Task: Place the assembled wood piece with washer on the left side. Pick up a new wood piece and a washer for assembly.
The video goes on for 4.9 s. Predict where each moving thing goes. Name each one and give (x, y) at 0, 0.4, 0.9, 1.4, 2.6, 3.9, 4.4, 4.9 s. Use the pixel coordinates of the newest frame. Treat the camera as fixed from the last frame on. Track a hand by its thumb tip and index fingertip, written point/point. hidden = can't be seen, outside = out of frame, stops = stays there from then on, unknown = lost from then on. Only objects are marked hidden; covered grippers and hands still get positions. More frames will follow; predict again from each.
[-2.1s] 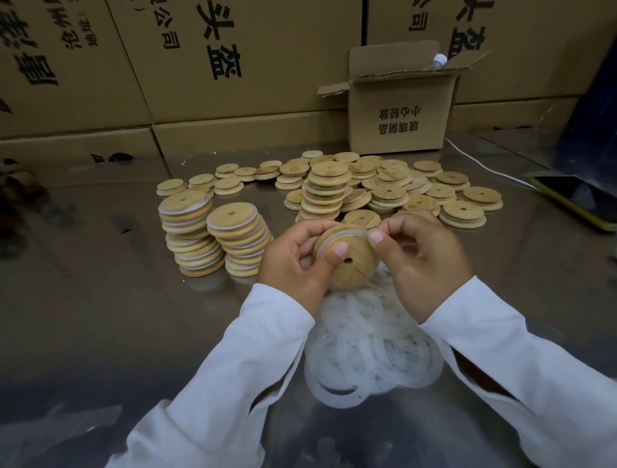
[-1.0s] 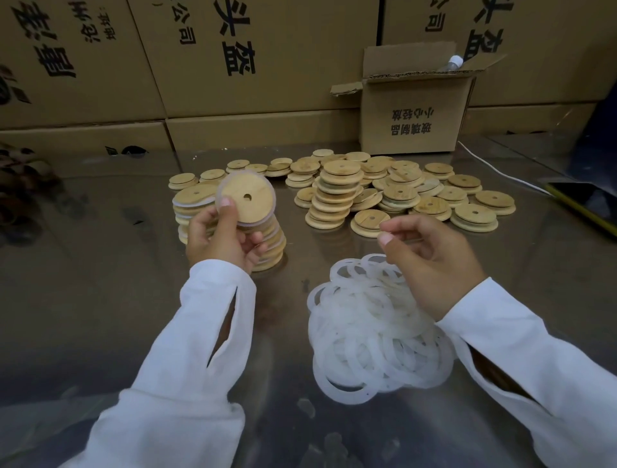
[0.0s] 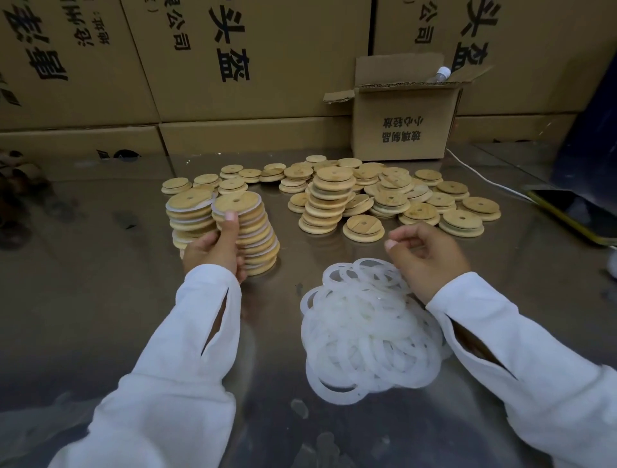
round wooden lid: (363, 228) (363, 228) (367, 219) (342, 249) (317, 249) (360, 275) (359, 276) (362, 268)
translucent white ring washer: hidden hidden hidden hidden (380, 253) (360, 278) (358, 279) (360, 268)
left hand: (232, 207)/(231, 228) (273, 204)/(270, 223) (339, 236)/(329, 235) (330, 244)/(331, 259) (305, 228)/(318, 234) (361, 263)/(374, 247) (351, 249)/(371, 253) (357, 244)/(371, 246)
right hand: (384, 238)/(385, 234) (363, 229)/(375, 206) (356, 230)/(373, 196) (364, 260)/(368, 215) (390, 241)/(397, 237) (362, 252)/(366, 249) (361, 254)/(357, 242) (372, 241)/(373, 242)

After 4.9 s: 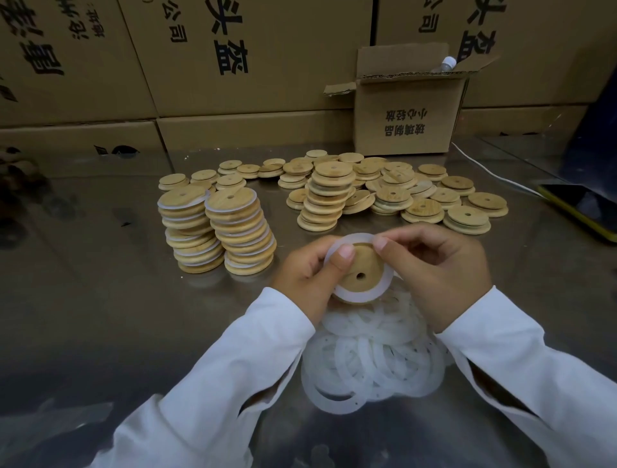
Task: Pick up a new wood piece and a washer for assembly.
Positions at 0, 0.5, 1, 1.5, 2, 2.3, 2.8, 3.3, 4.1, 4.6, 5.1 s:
round wooden lid: (360, 270) (357, 270) (355, 264) (350, 259) (352, 254) (350, 252) (348, 252) (340, 251) (354, 245) (368, 243) (358, 255)
translucent white ring washer: (359, 268) (356, 268) (356, 263) (352, 255) (353, 250) (351, 248) (351, 247) (343, 248) (355, 245) (372, 244) (362, 257)
left hand: (355, 243)/(371, 245) (350, 249)/(368, 242) (344, 242)/(365, 234) (337, 235)/(359, 233) (350, 244)/(359, 235) (346, 237)/(365, 235) (337, 235)/(356, 236) (326, 234)/(344, 235) (352, 229)/(352, 224) (371, 258)/(354, 237) (370, 259)/(350, 230)
right hand: (371, 240)/(372, 241) (372, 243)/(374, 245) (375, 240)/(377, 244) (371, 239)/(375, 240) (369, 246)/(380, 248) (374, 238)/(375, 243) (376, 238)/(375, 246) (366, 247)/(370, 258) (368, 248)/(384, 244) (397, 232)/(400, 239) (384, 235)/(385, 241)

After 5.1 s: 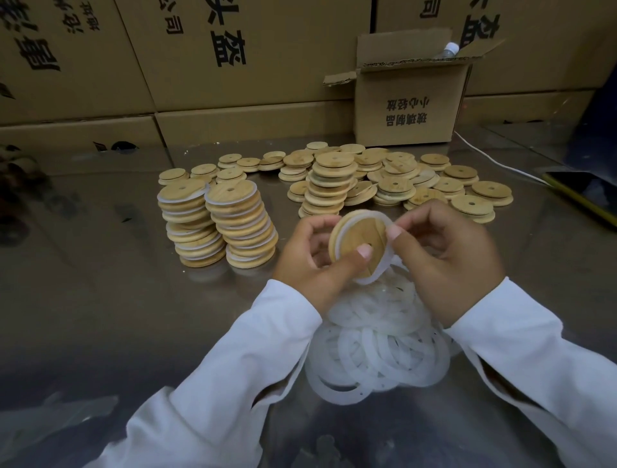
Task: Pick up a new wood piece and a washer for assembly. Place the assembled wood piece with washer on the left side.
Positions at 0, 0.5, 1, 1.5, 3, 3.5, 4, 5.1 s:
round wooden lid: (362, 245) (343, 260) (343, 256) (348, 256) (316, 221) (180, 146) (184, 182) (179, 182)
translucent white ring washer: (365, 247) (344, 262) (344, 257) (350, 257) (318, 223) (179, 145) (185, 183) (178, 183)
left hand: (374, 249)/(352, 221) (354, 240)/(360, 232) (352, 237)/(355, 225) (352, 241)/(346, 231) (326, 205)/(320, 195) (160, 142)/(171, 154) (169, 170)/(172, 201) (321, 238)/(315, 260)
right hand: (388, 225)/(389, 230) (369, 241)/(369, 249) (369, 245)/(373, 250) (372, 243)/(371, 247) (369, 252)/(365, 241) (360, 258)/(367, 227) (365, 256)/(370, 231) (316, 162)/(342, 131)

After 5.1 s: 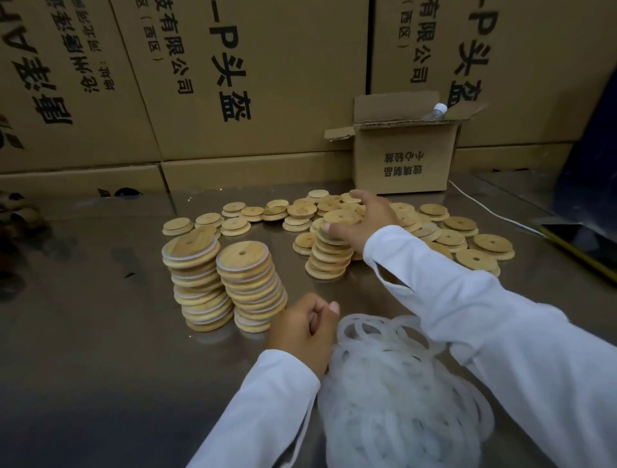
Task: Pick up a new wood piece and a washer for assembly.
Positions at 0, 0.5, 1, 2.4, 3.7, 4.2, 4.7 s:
round wooden lid: (342, 220) (356, 252) (337, 307) (330, 303) (366, 325) (362, 320) (364, 319)
translucent white ring washer: hidden hidden hidden (408, 299) (367, 319) (360, 313) (361, 312)
left hand: (333, 302)/(328, 325) (310, 281)/(323, 299) (327, 288)/(337, 293) (322, 281)/(333, 285) (377, 306)/(377, 307) (359, 314)/(365, 302) (356, 312)/(365, 300)
right hand: (324, 221)/(348, 190) (338, 268)/(353, 225) (367, 316)/(360, 288) (392, 272)/(401, 281) (365, 293)/(370, 289) (372, 288)/(373, 292) (377, 281)/(379, 290)

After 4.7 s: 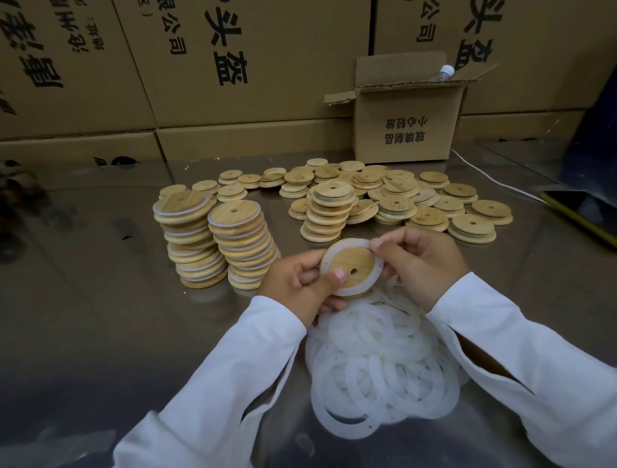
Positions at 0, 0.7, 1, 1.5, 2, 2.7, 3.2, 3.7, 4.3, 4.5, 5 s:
round wooden lid: (351, 269) (348, 259) (342, 259) (336, 278) (338, 270) (334, 272) (341, 270) (340, 267) (320, 258) (333, 266) (340, 268)
translucent white ring washer: (351, 267) (350, 257) (342, 258) (339, 279) (340, 272) (337, 273) (343, 270) (342, 268) (322, 259) (334, 267) (343, 269)
left hand: (346, 267)/(355, 254) (341, 256)/(349, 246) (343, 260)/(345, 257) (347, 260)/(353, 258) (341, 251)/(349, 245) (350, 256)/(347, 254) (345, 256)/(347, 246) (337, 256)/(343, 244) (317, 243)/(317, 235) (336, 259)/(330, 241) (338, 261)/(338, 236)
right hand: (368, 237)/(369, 245) (370, 234)/(370, 241) (360, 243)/(365, 235) (352, 254)/(352, 258) (360, 246)/(361, 251) (353, 253)/(362, 244) (361, 245)/(363, 254) (362, 241)/(361, 249) (345, 261)/(356, 248) (351, 255)/(357, 258) (365, 244)/(366, 256)

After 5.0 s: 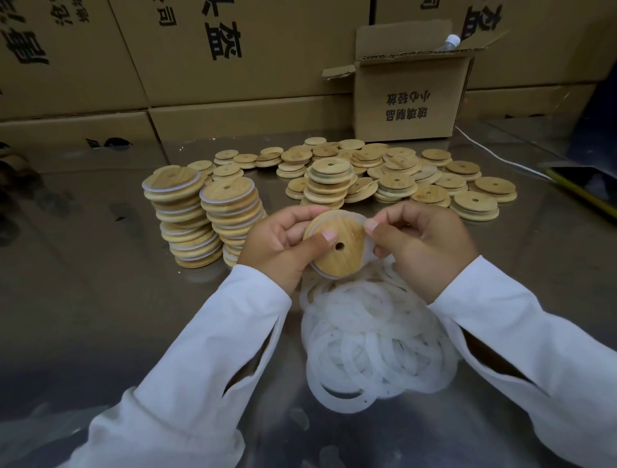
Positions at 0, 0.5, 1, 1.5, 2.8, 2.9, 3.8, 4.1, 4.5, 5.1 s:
round wooden lid: (336, 244) (332, 247) (338, 254) (335, 257) (336, 251) (336, 251) (333, 257) (333, 256) (334, 255) (328, 257)
translucent white ring washer: (339, 245) (335, 248) (339, 255) (337, 257) (339, 253) (339, 253) (335, 259) (335, 257) (335, 256) (328, 258)
left hand: (334, 236)/(335, 211) (326, 236)/(326, 216) (332, 241)/(332, 223) (344, 234)/(351, 231) (343, 231)/(350, 225) (343, 231)/(350, 223) (337, 236)/(345, 231) (338, 233)/(345, 231) (339, 234)/(347, 227) (334, 230)/(340, 232)
right hand: (362, 219)/(364, 231) (358, 228)/(363, 231) (357, 235)/(362, 242) (355, 233)/(359, 241) (358, 229)/(364, 235) (358, 227)/(363, 234) (351, 232)/(352, 231) (354, 233)/(358, 238) (357, 234)/(356, 241) (340, 252)/(346, 248)

